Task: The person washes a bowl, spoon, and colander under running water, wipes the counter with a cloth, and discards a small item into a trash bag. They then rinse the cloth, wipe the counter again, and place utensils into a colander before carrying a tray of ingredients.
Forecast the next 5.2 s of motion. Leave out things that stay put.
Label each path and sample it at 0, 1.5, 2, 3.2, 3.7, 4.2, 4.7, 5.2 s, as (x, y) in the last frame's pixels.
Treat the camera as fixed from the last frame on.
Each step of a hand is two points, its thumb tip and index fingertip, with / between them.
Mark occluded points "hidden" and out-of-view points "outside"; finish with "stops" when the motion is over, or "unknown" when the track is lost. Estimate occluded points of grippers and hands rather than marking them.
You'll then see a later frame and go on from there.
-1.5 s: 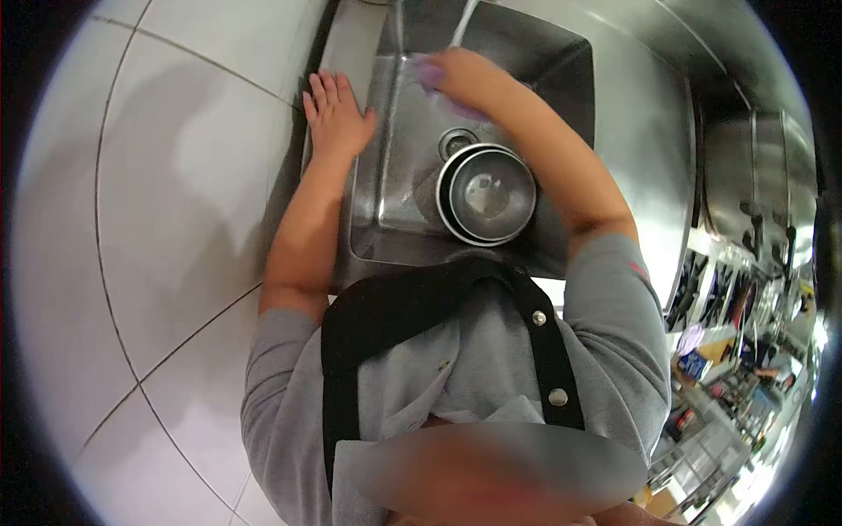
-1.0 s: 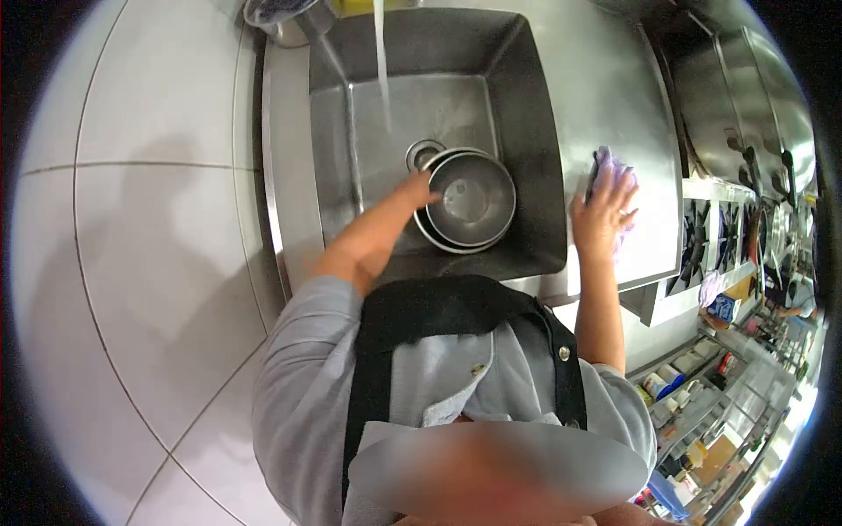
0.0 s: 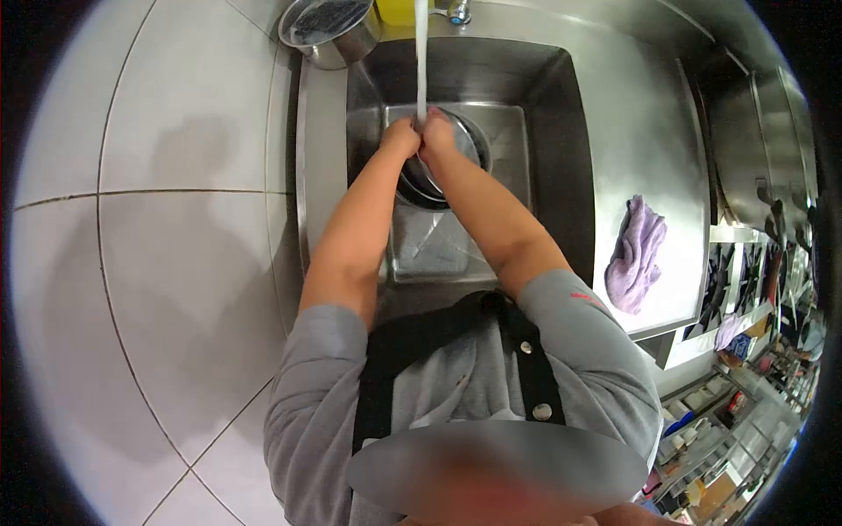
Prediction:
steel bowl: (447, 153) (456, 140) (508, 245) (641, 145) stops
steel bowl: (441, 164) (446, 172) (456, 158) (455, 134) (460, 120) (463, 154) (461, 139) (645, 123)
perforated steel colander: (442, 160) (442, 160) (442, 160) (442, 160) (442, 160) (442, 160) (455, 198) (465, 182)
left hand: (418, 132)/(411, 122) (421, 129)/(415, 133) (424, 145)/(421, 140) (419, 113)/(417, 95) (408, 100)/(409, 89) (419, 110)/(423, 115) (418, 171)/(419, 178) (425, 142)/(427, 132)
right hand: (428, 111)/(423, 106) (490, 115)/(483, 110) (521, 218)/(522, 224) (533, 149)/(538, 109) (456, 186)/(454, 174) (507, 143)/(495, 140) (474, 141)/(473, 135) (705, 198)/(693, 184)

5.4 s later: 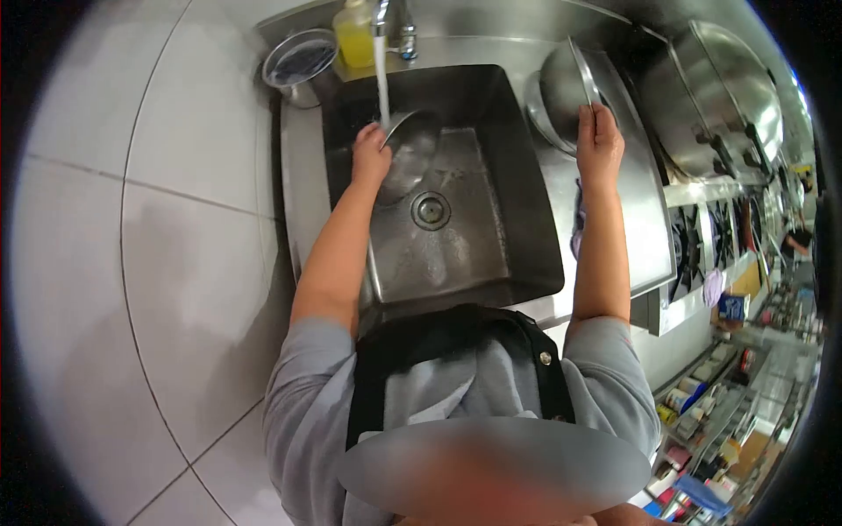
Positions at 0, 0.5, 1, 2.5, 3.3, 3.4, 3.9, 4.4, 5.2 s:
purple cloth: (578, 224) (578, 224) (578, 224) (578, 224) (578, 224) (578, 224) (595, 200) (540, 71) (571, 159)
steel bowl: (572, 92) (576, 113) (576, 113) hidden hidden hidden hidden hidden hidden
perforated steel colander: (407, 155) (410, 123) (398, 169) outside hidden hidden hidden hidden hidden
left hand: (385, 140)/(380, 138) (374, 127)/(374, 133) (379, 146)/(396, 121) (400, 334)/(436, 330) unknown
right hand: (585, 109)/(587, 107) (412, 174)/(411, 143) (543, 141)/(518, 156) unknown

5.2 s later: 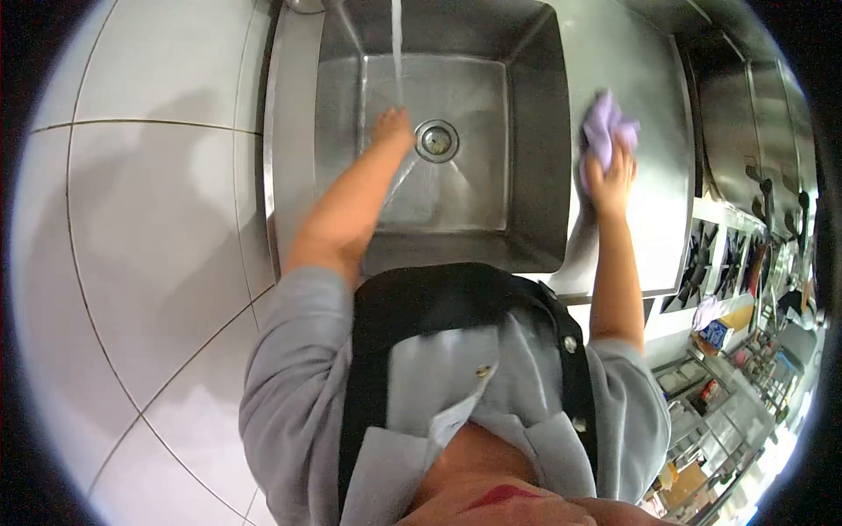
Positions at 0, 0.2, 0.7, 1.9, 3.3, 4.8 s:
purple cloth: (608, 131) (610, 209) (612, 203) (611, 193) (611, 193) (639, 214)
round metal drain strainer: (435, 141) (435, 141) (435, 141) (585, 273) (468, 446) (438, 141)
left hand: (406, 131)/(402, 113) (412, 137)/(400, 127) (424, 137)/(404, 124) (616, 308)/(643, 288) (567, 365)/(574, 366) (422, 131)/(418, 120)
right hand: (592, 158)/(611, 134) (583, 224)/(609, 202) (588, 220)/(612, 198) (627, 338)/(620, 328) (468, 468)/(465, 465) (616, 225)/(644, 215)

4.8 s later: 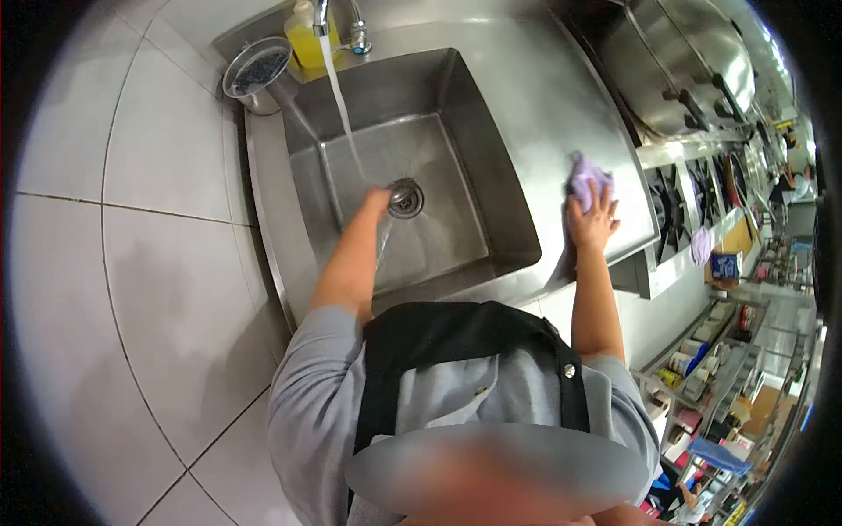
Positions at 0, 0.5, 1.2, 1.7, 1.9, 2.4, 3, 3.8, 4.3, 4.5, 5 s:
purple cloth: (589, 184) (479, 46) (379, 38) outside outside outside (228, 113) (230, 8) (269, 65) (268, 68) (258, 53)
small steel pot with scouring pad: (262, 75) (262, 75) (262, 75) (262, 75) (262, 75) (259, 77) (260, 136) (254, 164) (253, 176) stops
left hand: (387, 193)/(381, 186) (358, 150)/(358, 146) (369, 164)/(365, 150) (330, 123)/(326, 121) (311, 110)/(305, 110) (244, 94)/(237, 99) (233, 161)/(227, 167) (234, 196)/(228, 201) (231, 208)/(224, 212) stops
right hand: (573, 201)/(592, 182) (454, 48)/(470, 32) (390, 36)/(376, 32) outside outside outside (220, 104)/(208, 111) (229, 27)/(212, 18) (271, 84)/(263, 78) (263, 81)/(263, 74) (243, 62)/(236, 51)

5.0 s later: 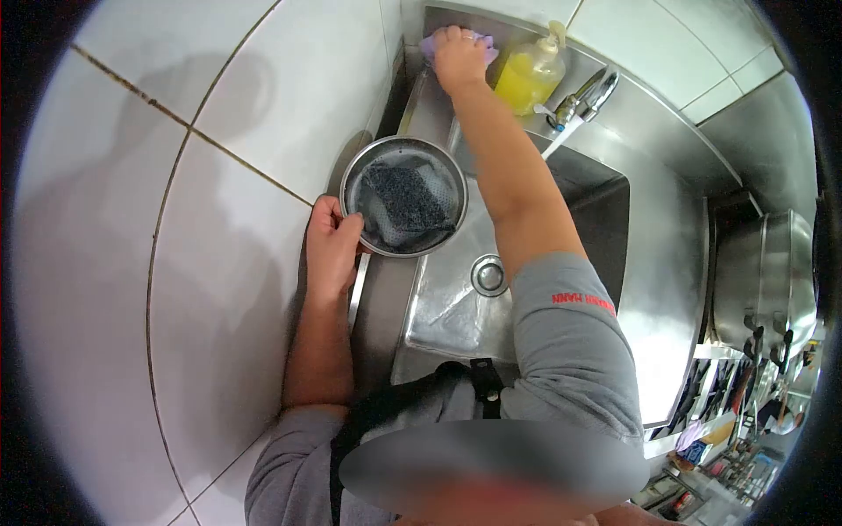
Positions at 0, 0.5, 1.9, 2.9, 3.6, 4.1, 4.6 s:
purple cloth: (457, 47) (442, 70) (485, 198) (493, 190) (495, 204) (496, 213) (486, 188)
small steel pot with scouring pad: (403, 197) (404, 196) (459, 87) stops
left hand: (358, 214)/(345, 217) (357, 214)/(348, 213) (474, 135)/(478, 149) (489, 171)/(486, 161) (501, 206)/(506, 211) (505, 211)/(501, 192) (466, 178)/(466, 153)
right hand: (444, 48)/(443, 31) (453, 70)/(451, 67) (505, 179)/(497, 173) (498, 209)/(503, 191) (494, 220)/(499, 218) (509, 208)/(506, 209) (516, 166)/(502, 162)

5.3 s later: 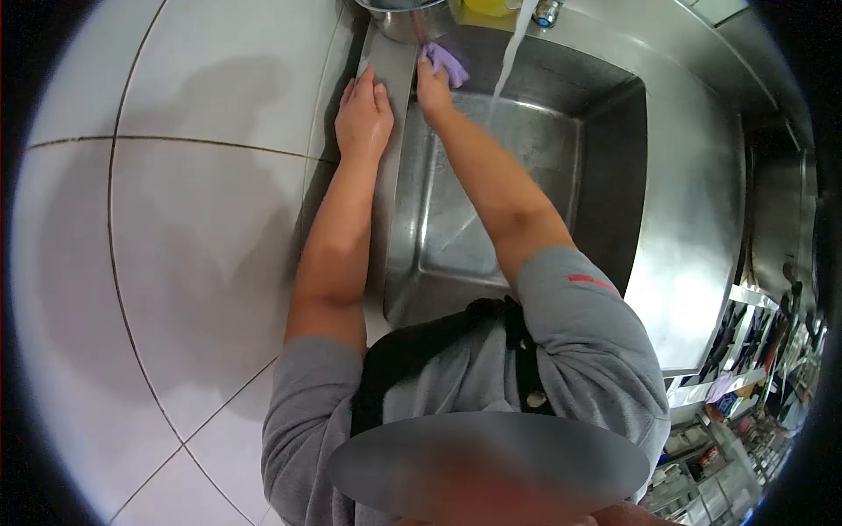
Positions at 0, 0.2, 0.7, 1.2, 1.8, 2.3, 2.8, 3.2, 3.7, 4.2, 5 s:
purple cloth: (446, 64) (426, 129) (415, 292) (560, 311) (610, 99) (560, 160) (575, 72) (481, 88) (484, 94) (482, 120) (473, 138)
left hand: (379, 88)/(371, 69) (391, 71)/(374, 49) (397, 175)/(376, 137) (391, 289)/(368, 253) (410, 98)/(378, 61) (413, 90)/(381, 54) (414, 87)/(389, 51) (473, 87)/(451, 62) (467, 72)/(451, 72) (497, 87)/(488, 87) (468, 118)/(484, 112)
right hand: (418, 59)/(421, 54) (401, 156)/(415, 136) (403, 313)/(411, 301) (566, 321)/(568, 315) (610, 124)/(615, 109) (578, 151)/(579, 146) (565, 70)/(568, 67) (477, 87)/(480, 79) (509, 109)/(509, 99) (476, 109)/(481, 87) (453, 156)/(455, 146)

